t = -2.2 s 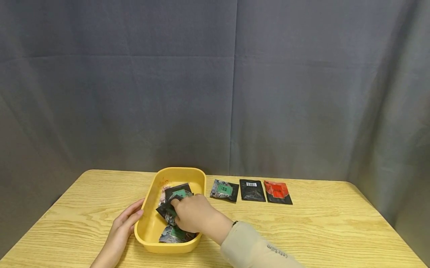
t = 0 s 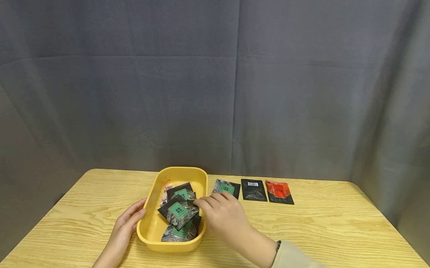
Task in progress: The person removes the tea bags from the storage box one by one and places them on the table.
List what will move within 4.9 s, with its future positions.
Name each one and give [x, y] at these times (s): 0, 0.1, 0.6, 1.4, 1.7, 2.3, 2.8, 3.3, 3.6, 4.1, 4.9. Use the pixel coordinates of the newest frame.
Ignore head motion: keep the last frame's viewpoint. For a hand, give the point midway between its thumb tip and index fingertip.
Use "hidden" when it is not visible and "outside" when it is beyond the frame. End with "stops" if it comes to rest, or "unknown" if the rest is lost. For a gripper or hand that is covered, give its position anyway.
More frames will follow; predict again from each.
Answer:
black tea bag with barcode: [193, 203] [197, 203] [214, 202] [247, 197] [259, 194] [277, 190] [286, 188] [293, 189] [296, 190] stops
right hand: [202, 199] [206, 198] [222, 198] [253, 194] [263, 191] [280, 186] [289, 186] [296, 187] [299, 188] [299, 191] [297, 195]

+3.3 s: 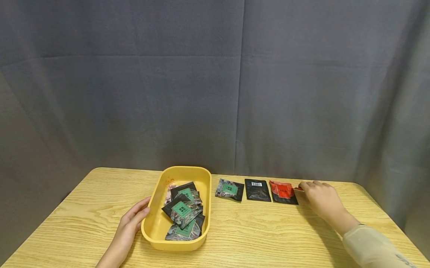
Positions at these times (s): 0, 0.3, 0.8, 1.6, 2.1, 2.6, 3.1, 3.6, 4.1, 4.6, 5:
black tea bag with barcode: [298, 189] [301, 190] [301, 192] [303, 192] [302, 192] [308, 193] stops
right hand: [300, 187] [303, 188] [303, 192] [301, 195] [300, 193] [292, 194] [264, 196] [243, 198] [219, 194] [197, 200] [189, 206]

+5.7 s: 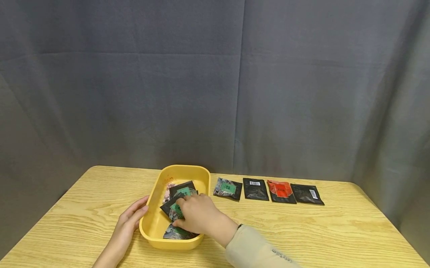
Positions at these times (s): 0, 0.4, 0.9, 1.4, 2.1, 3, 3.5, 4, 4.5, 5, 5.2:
green-label tea bag: [175, 209] [174, 209] [173, 205] [173, 203] [181, 192] [212, 181] [224, 180] [228, 187] [223, 200] [224, 207] [225, 209]
right hand: [179, 210] [179, 210] [183, 204] [183, 201] [187, 190] [214, 178] [224, 178] [229, 184] [225, 198] [227, 204] [228, 208]

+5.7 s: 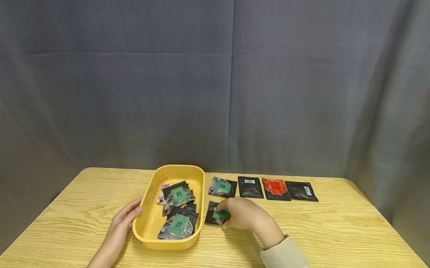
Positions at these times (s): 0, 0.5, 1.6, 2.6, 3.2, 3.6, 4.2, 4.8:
green-label tea bag: [178, 225] [178, 225] [178, 225] [178, 225] [171, 227] stops
right hand: [220, 215] [220, 208] [200, 199] [179, 210] [176, 217] [175, 219] [174, 218] [169, 216]

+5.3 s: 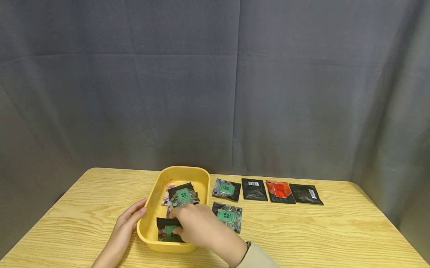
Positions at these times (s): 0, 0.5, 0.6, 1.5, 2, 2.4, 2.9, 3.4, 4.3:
green-label tea bag: [171, 230] [172, 226] [172, 226] [195, 198] [228, 184] [249, 182] [257, 194] [256, 200] [256, 210]
right hand: [174, 222] [176, 217] [176, 217] [201, 196] [232, 182] [250, 179] [256, 188] [256, 190] [261, 210]

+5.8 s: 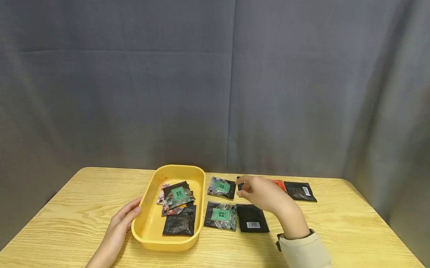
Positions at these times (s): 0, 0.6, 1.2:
right hand: [236, 186] [211, 182] [191, 183]

